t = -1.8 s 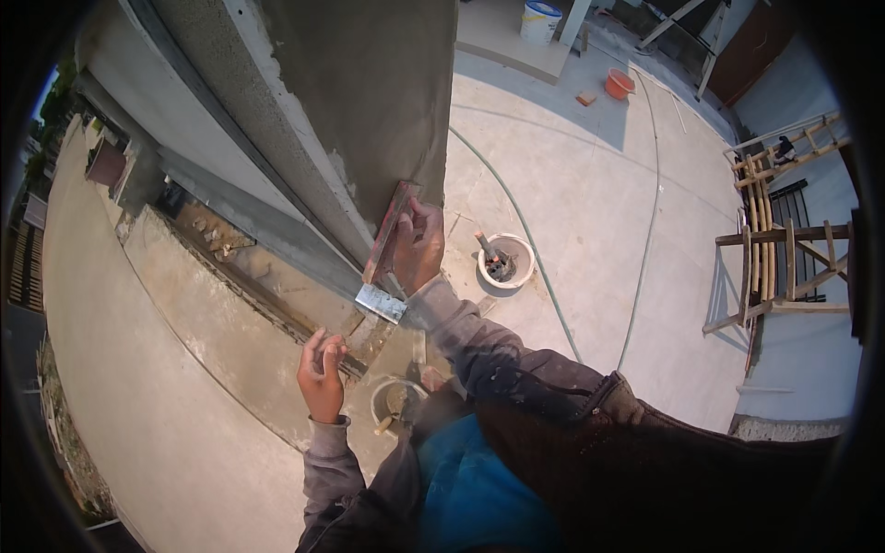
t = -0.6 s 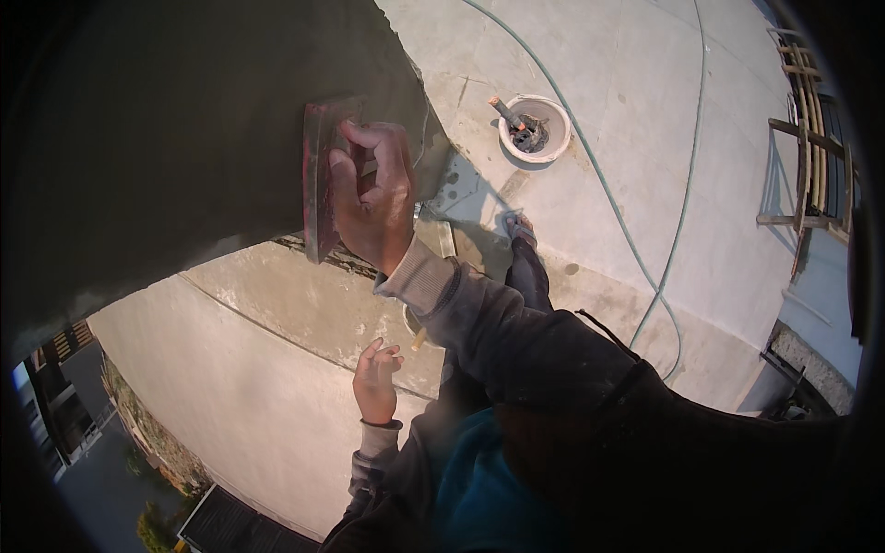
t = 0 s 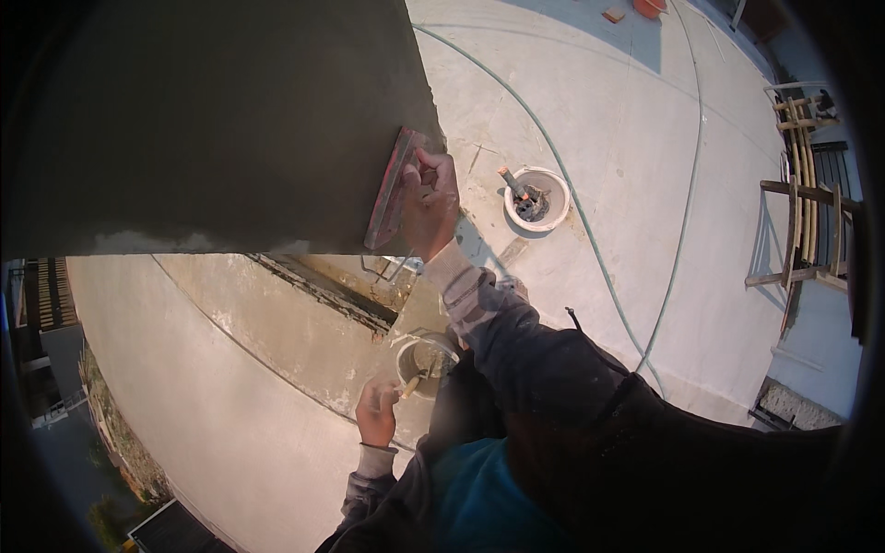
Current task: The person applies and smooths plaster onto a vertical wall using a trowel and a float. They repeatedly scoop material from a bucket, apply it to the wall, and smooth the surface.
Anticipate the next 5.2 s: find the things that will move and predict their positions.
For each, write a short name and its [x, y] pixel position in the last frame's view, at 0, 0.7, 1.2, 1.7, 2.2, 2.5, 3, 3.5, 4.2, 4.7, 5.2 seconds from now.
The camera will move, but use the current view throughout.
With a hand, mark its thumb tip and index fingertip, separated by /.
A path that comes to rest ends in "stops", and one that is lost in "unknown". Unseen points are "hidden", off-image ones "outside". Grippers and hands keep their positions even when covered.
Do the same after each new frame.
red rectangular plastering float: [394, 188] [405, 81] [397, 27] [442, 5] [475, 118] [571, 194] [559, 287] [514, 285] [492, 234] [498, 224] [472, 246]
thin white cable: hidden hidden hidden hidden [414, 241] [414, 241] [457, 265] [436, 260] [449, 264] stops
left hand: [388, 388]/[384, 375] [381, 372]/[378, 359] [386, 365]/[384, 351] [384, 361]/[380, 344] [381, 370]/[379, 356] [379, 292]/[373, 280] [380, 309]/[372, 301] [349, 329]/[340, 321] [444, 268]/[444, 246] [425, 261]/[426, 236] [455, 284]/[448, 277]
right hand: [412, 150]/[417, 141] [414, 58]/[426, 43] [405, 0]/outside outside [479, 113]/[489, 101] [584, 188]/[597, 184] [572, 275]/[575, 275] [522, 272]/[516, 273] [499, 226]/[496, 216] [517, 206]/[514, 194] [480, 236]/[474, 231]

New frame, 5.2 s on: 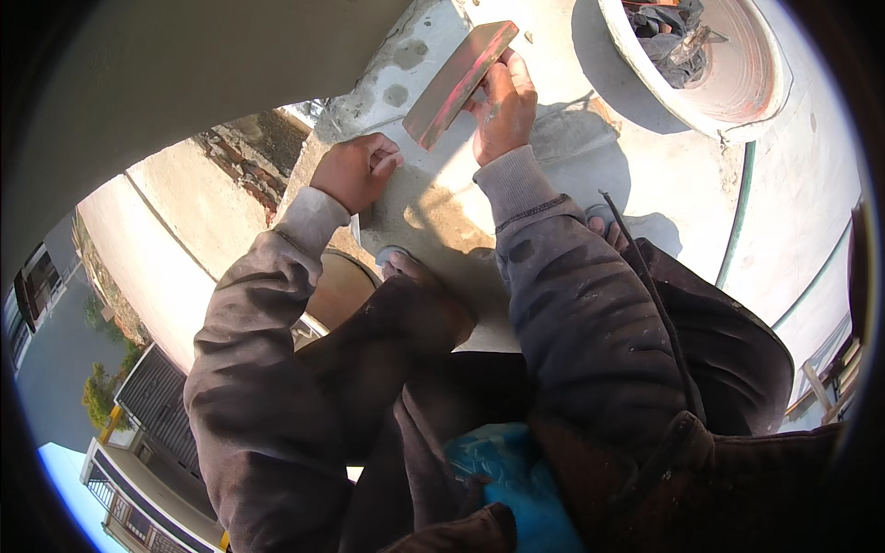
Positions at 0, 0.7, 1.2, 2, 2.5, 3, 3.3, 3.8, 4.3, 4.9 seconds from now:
red rectangular plastering float: [460, 83] [238, 164] [198, 248] [276, 229] [300, 233] [311, 228] [301, 227] [327, 220] [327, 170] [313, 215]
steel finishing trowel with wooden grip: [364, 221] [364, 221] [364, 221] [374, 201] [359, 201] [395, 221] [462, 147] [453, 32] [442, 45] [424, 58]
left hand: [396, 171]/[389, 146] [208, 209]/[218, 177] [169, 288]/[172, 251] [243, 226]/[250, 189] [288, 220]/[291, 185] [292, 229]/[295, 200] [269, 233]/[280, 201] [309, 224]/[327, 203] [320, 174]/[330, 155] [283, 223]/[306, 187]
right hand: [492, 61]/[482, 44] [336, 160]/[342, 129] [596, 168]/[575, 135] [376, 191]/[376, 181] [381, 217]/[340, 220] [392, 199]/[382, 173] [448, 120]/[447, 116] [470, 8]/outside [456, 14]/[471, 7] [434, 17]/[439, 14]

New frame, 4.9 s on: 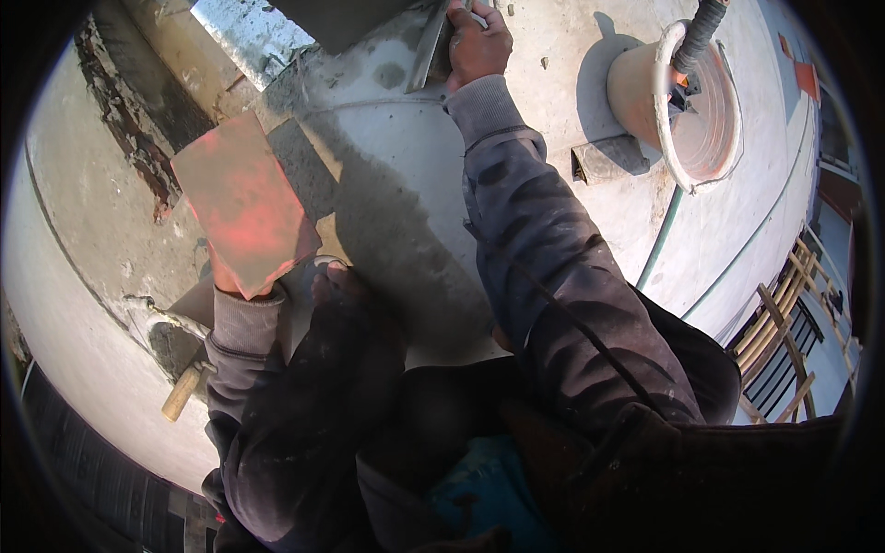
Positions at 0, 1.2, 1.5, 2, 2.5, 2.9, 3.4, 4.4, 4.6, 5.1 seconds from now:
red rectangular plastering float: [245, 203] [200, 221] [202, 225] [212, 226] [219, 229] [225, 223] [229, 206] [180, 293] [200, 259] [193, 527]
steel finishing trowel with wooden grip: [436, 44] [276, 111] [425, 74] [383, 50] [370, 31] [402, 28] [434, 55] [308, 261] [338, 284] [436, 35]
left hand: [203, 210]/[242, 164] [180, 226]/[199, 181] [160, 240]/[187, 185] [171, 242]/[206, 189] [175, 246]/[211, 197] [184, 255]/[211, 198] [185, 214]/[212, 157] [125, 320]/[118, 251] [188, 260]/[171, 199] outside/[84, 473]
right hand: [459, 8]/[455, 7] [313, 85]/[336, 79] [457, 56]/[469, 55] [410, 36]/[423, 33] [416, 12]/[422, 5] [428, 20]/[438, 15] [468, 35]/outside [342, 217]/[287, 167] [446, 232]/[307, 170] [464, 33]/[473, 21]

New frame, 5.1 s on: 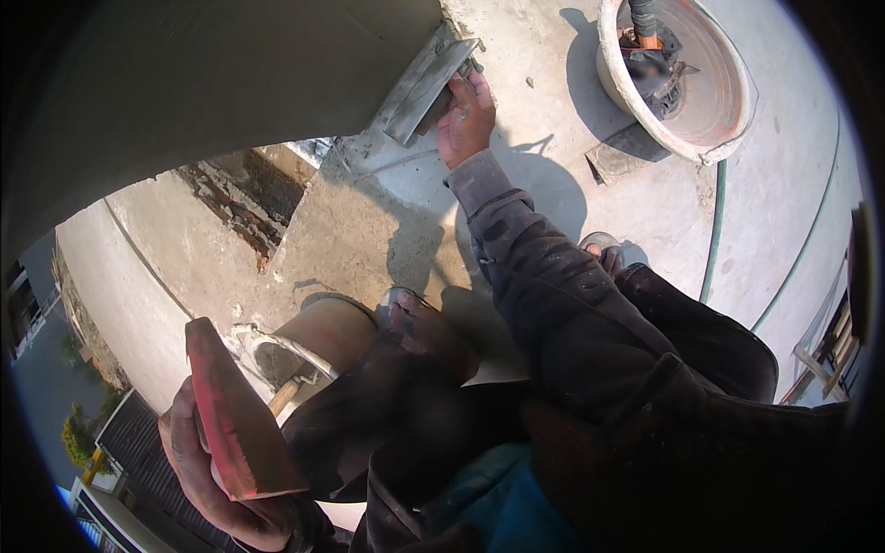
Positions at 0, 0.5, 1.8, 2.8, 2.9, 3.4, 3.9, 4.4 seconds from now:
red rectangular plastering float: [238, 415] [330, 385] [350, 389] [348, 406] [347, 401] [359, 408] [375, 407] [353, 410]
steel finishing trowel with wooden grip: [430, 91] [408, 64] [412, 61] [450, 47] [469, 38] [481, 27] [444, 92] [414, 56]
left hand: [220, 449]/[189, 384] [317, 387]/[295, 346] [339, 405]/[313, 351] [334, 422]/[308, 365] [329, 414]/[310, 357] [345, 410]/[324, 359] [360, 418]/[334, 360] [340, 427]/[316, 367]
right hand: [452, 81]/[460, 65] [421, 49]/[444, 43] [428, 42]/[450, 33] [472, 33]/[465, 24] [490, 24]/[480, 16] [474, 19]/outside [468, 80]/[460, 64] [427, 40]/[438, 34]

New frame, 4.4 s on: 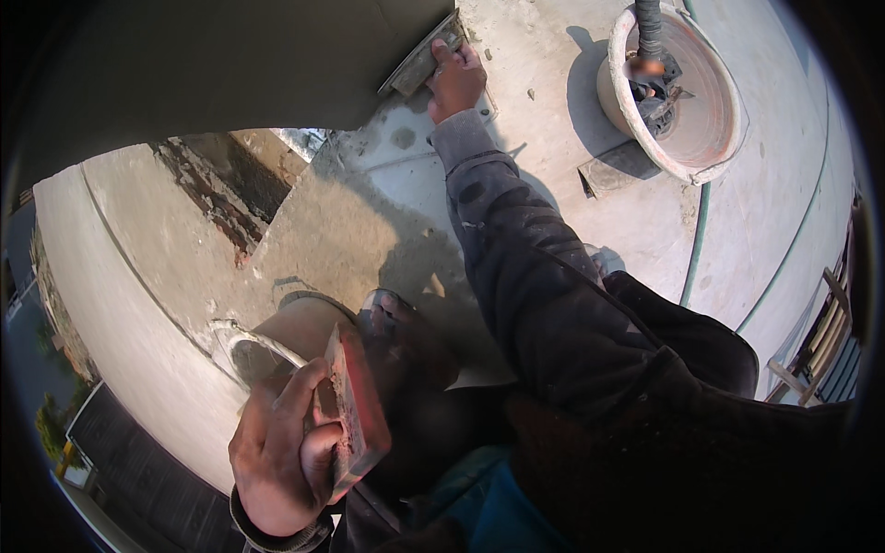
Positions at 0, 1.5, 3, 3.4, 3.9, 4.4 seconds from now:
red rectangular plastering float: [355, 411] [459, 408] [484, 547] [519, 508] outside outside
steel finishing trowel with wooden grip: [420, 58] [438, 80] [483, 12] [431, 48] hidden outside
left hand: [343, 428]/[314, 364] [432, 434]/[417, 371] [468, 534]/[454, 526] [492, 503]/[482, 474] outside outside
right hand: [437, 44]/[447, 39] [452, 70]/[452, 60] [511, 8]/outside [443, 36]/[441, 35] unknown

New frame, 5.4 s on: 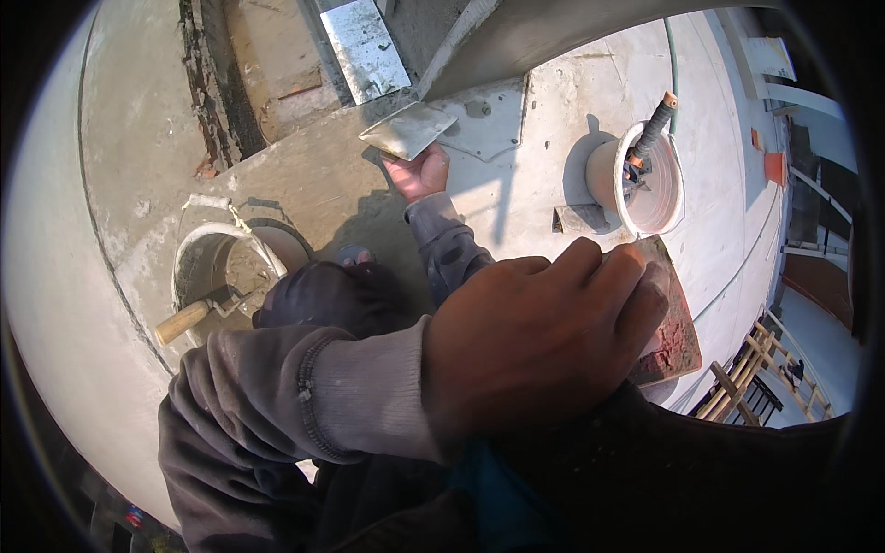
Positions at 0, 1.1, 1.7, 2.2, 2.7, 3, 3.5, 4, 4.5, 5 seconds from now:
red rectangular plastering float: [661, 315] [617, 313] [618, 290] [625, 274] [645, 290] [669, 292] [643, 328] [634, 295] [601, 93] [679, 103]
steel finishing trowel with wooden grip: [407, 131] [463, 132] [452, 81] [482, 86] [582, 15] [648, 44] [566, 12] [800, 86] [746, 174] [699, 174]
left hand: [612, 331]/[625, 285] [579, 332]/[609, 264] [597, 298]/[600, 231] [586, 291]/[608, 228] [603, 300]/[625, 235] [627, 315]/[656, 240] [616, 328]/[661, 261] [638, 211]/[663, 178] [599, 103]/[596, 90] [675, 73]/[689, 85]
right hand: [425, 132]/[407, 117] [484, 137]/[484, 110] [466, 81]/[482, 70] [493, 83]/[492, 80] [620, 22]/[604, 12] [685, 59]/[671, 44] [605, 19]/[588, 8] unknown

